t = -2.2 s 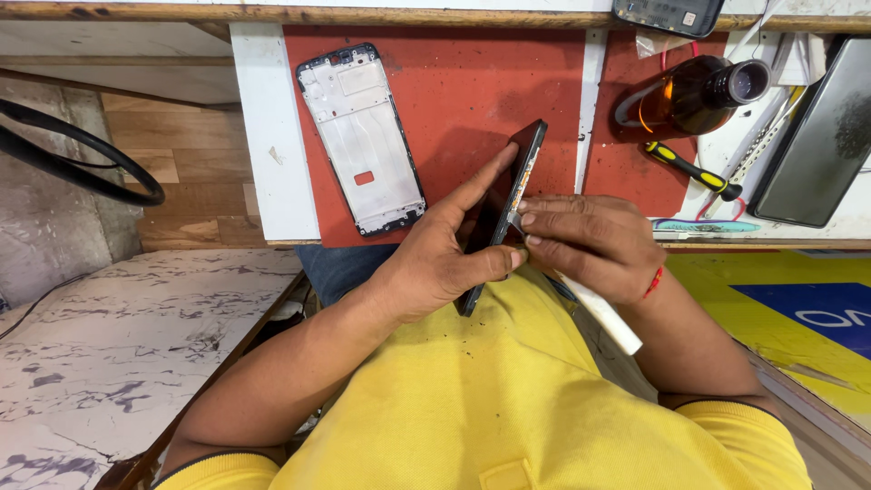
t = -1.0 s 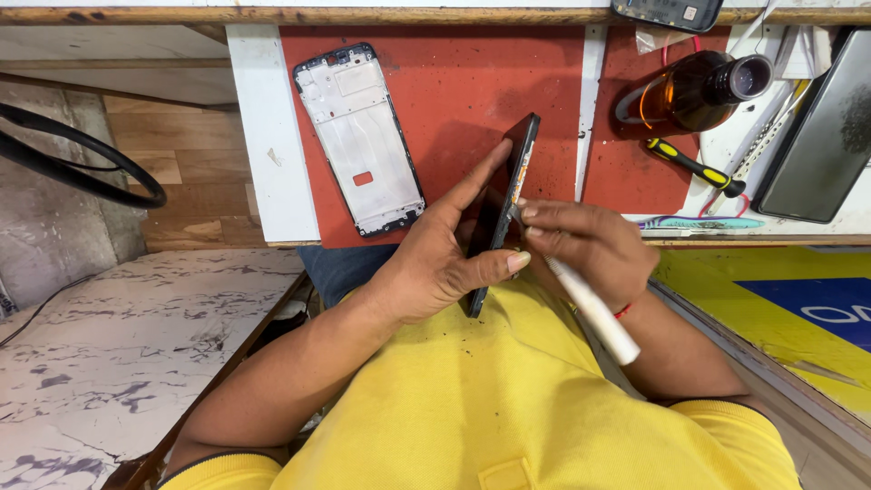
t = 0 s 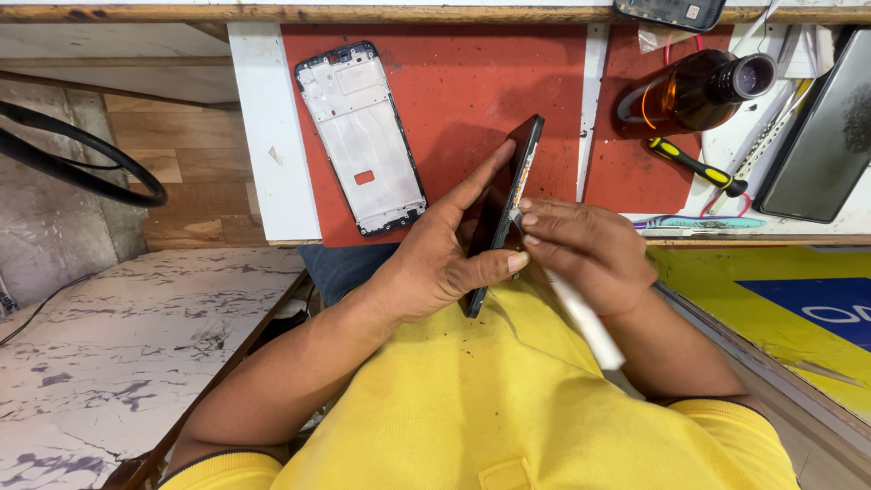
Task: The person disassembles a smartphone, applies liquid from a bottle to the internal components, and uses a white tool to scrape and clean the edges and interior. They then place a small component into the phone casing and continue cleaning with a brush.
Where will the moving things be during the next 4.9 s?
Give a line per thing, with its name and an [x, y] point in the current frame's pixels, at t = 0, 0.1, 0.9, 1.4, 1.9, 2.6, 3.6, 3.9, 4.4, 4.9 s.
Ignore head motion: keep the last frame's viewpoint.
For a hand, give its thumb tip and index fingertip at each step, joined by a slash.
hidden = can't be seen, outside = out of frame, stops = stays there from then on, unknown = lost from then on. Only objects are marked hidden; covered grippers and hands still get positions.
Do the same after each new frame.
black phone assembly with orange ribbon cables: [505, 215] [504, 216] [503, 214] [504, 214] [503, 214] [503, 213] [505, 213] [506, 214] [493, 212] [471, 189]
white-handled blade tool: [576, 305] [598, 289] [577, 295] [593, 277] [567, 289] [594, 276] [578, 268] [566, 270] [566, 275] [582, 245]
small thin orange flex cable: [524, 176] [524, 174] [522, 171] [523, 171] [521, 171] [522, 170] [526, 174] [528, 172] [518, 168] [512, 158]
left hand: [523, 263]/[508, 148] [527, 264]/[509, 148] [523, 262]/[506, 145] [523, 260]/[505, 147] [523, 259]/[504, 148] [524, 260]/[505, 145] [527, 259]/[507, 144] [525, 261]/[506, 144] [506, 254]/[496, 145] [461, 218]/[485, 133]
right hand: [523, 250]/[536, 238] [523, 242]/[540, 232] [523, 242]/[539, 234] [528, 220]/[543, 217] [537, 232]/[541, 222] [523, 219]/[538, 215] [519, 210]/[539, 206] [518, 214]/[532, 207] [516, 218]/[534, 209] [552, 175]/[567, 177]

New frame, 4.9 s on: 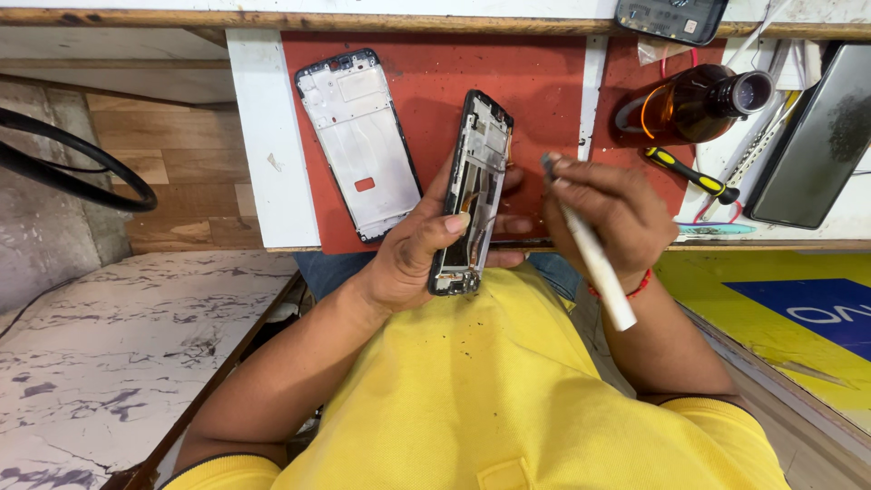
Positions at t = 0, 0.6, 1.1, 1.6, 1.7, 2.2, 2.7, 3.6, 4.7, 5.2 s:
black phone assembly with orange ribbon cables: [471, 193] [402, 191] [410, 162] [420, 169] [422, 171] [429, 174] [481, 151] [472, 113] stops
white-handled blade tool: [589, 249] [568, 150] [556, 127] stops
small thin orange flex cable: [510, 163] [503, 152] [503, 152] [503, 152] [503, 152] hidden hidden [585, 214] [435, 209] [401, 189]
left hand: [462, 222]/[483, 138] [382, 224]/[413, 142] [388, 189]/[425, 129] [412, 201]/[430, 145] [417, 202]/[434, 149] [422, 207]/[435, 144] [470, 179]/[478, 111] [498, 226]/[482, 155] [410, 227]/[429, 229] [386, 210]/[401, 213]
right hand: [548, 180]/[563, 182] [558, 206]/[586, 185] [530, 176]/[535, 166] [510, 165]/[514, 154] [510, 166]/[514, 155] [518, 150]/[503, 138] [599, 184]/[601, 183] [584, 220]/[579, 219] [455, 230]/[448, 199] [422, 183]/[415, 171]

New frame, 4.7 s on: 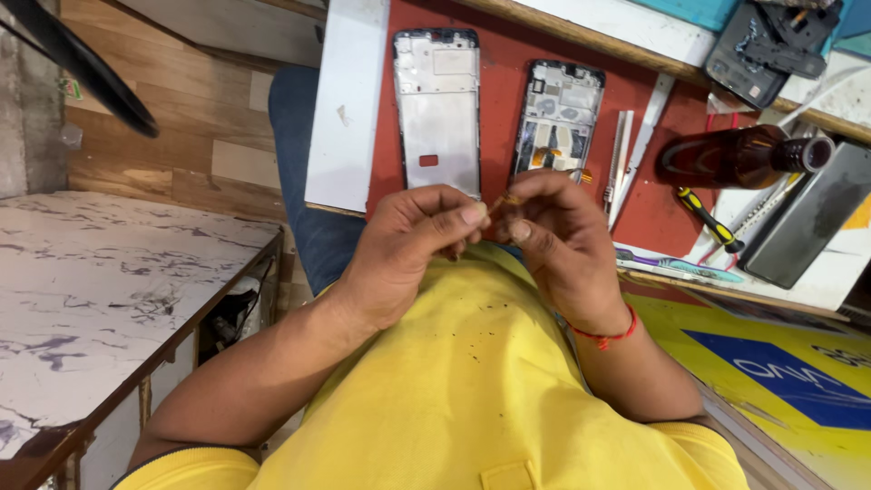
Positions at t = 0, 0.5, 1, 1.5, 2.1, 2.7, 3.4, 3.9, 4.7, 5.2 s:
small thin orange flex cable: [505, 201] [476, 174] [454, 155] [398, 111] [400, 94] stops
left hand: [472, 214]/[484, 221] [450, 192]/[459, 199] [431, 202]/[454, 199] [395, 133]/[387, 115] [392, 105]/[381, 88] [403, 124]/[394, 112] [406, 124]/[389, 111] [407, 124]/[388, 111] [403, 128]/[385, 109] [408, 132]/[388, 115]
right hand: [514, 226]/[516, 195] [494, 173]/[493, 160] [474, 135]/[479, 138] [414, 87]/[424, 80] [417, 84]/[427, 77] [428, 81]/[427, 68] [434, 123]/[413, 89] [440, 117]/[417, 77] [440, 124]/[410, 90] [437, 116]/[412, 80]

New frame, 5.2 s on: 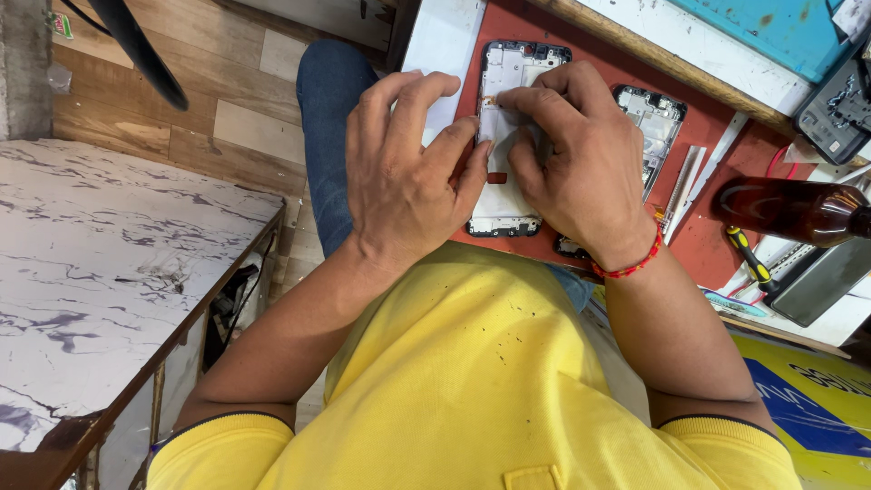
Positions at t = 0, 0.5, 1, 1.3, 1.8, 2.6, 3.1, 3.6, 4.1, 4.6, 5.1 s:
black phone assembly with orange ribbon cables: [645, 152] [645, 152] [643, 173] [639, 168] [632, 168] [628, 172] [629, 171] [623, 169] [618, 166] [636, 150] [636, 150]
white phone frame with black rim: [510, 139] [502, 144] [489, 142] [488, 144] [490, 145] [500, 148] [501, 157] [506, 161] [512, 161] stops
small thin orange flex cable: [486, 103] [483, 106] [476, 106] [476, 107] [473, 108] [481, 109] [484, 118] [488, 122] [490, 121] stops
left hand: [488, 147]/[469, 127] [481, 149]/[465, 128] [468, 151]/[458, 135] [469, 146]/[462, 127] [475, 147]/[454, 126] [475, 154]/[465, 131] [477, 158]/[471, 137] [480, 160]/[474, 142] [486, 159]/[472, 142] stops
right hand: [520, 134]/[505, 96] [535, 288]/[551, 280] [541, 256]/[628, 231] [547, 252]/[629, 234] [552, 256]/[628, 236] [552, 264]/[636, 249] [554, 260]/[672, 229] [563, 255]/[665, 236] [566, 259]/[659, 232] [544, 176]/[535, 129] [522, 167]/[514, 110]

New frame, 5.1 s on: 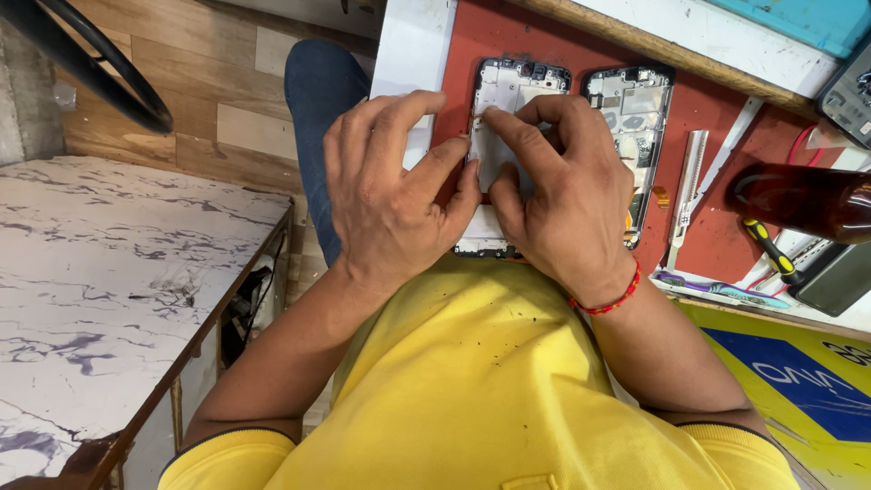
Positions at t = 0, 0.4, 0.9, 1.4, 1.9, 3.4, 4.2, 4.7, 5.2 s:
small thin orange flex cable: [476, 122] [476, 124] [476, 123] [481, 123] [483, 122] [476, 118] [573, 93] [652, 56] [752, 9]
left hand: [471, 165]/[459, 145] [477, 165]/[462, 131] [469, 168]/[470, 132] [467, 169]/[469, 133] [475, 167]/[469, 135] [455, 166]/[451, 147] [453, 166]/[450, 147] [446, 172]/[441, 155] [445, 168]/[438, 155]
right hand: [508, 170]/[493, 113] [507, 169]/[490, 122] [501, 168]/[485, 124] [511, 161]/[499, 125] [519, 163]/[512, 124] [499, 114]/[480, 72] [607, 96]/[629, 48] unknown

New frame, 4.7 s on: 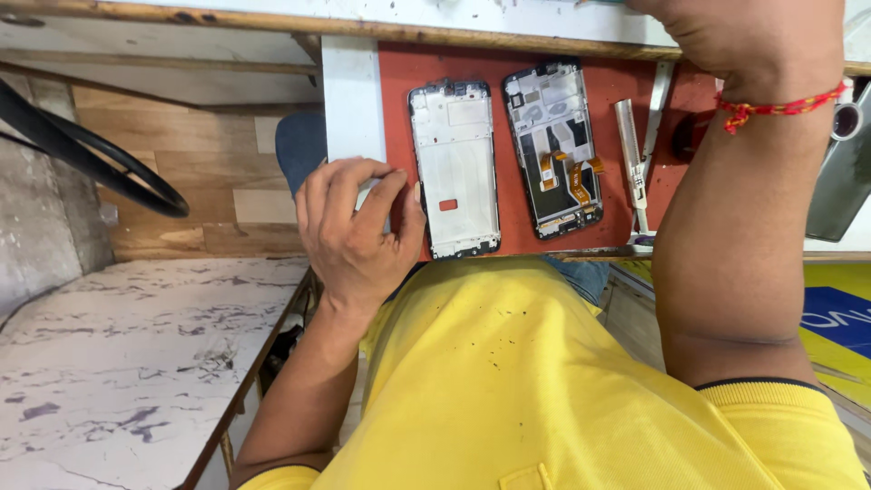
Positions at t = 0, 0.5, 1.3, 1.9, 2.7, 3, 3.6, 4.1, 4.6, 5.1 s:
small thin orange flex cable: [555, 46] outside outside stops
left hand: [411, 188]/[402, 175] [410, 185]/[400, 176] [404, 165]/[396, 162] [459, 182]/[402, 146] [458, 182]/[415, 143] [480, 214]/[430, 142] [494, 210]/[445, 136] [500, 215]/[464, 139] [491, 192]/[455, 127] [491, 188]/[458, 127]

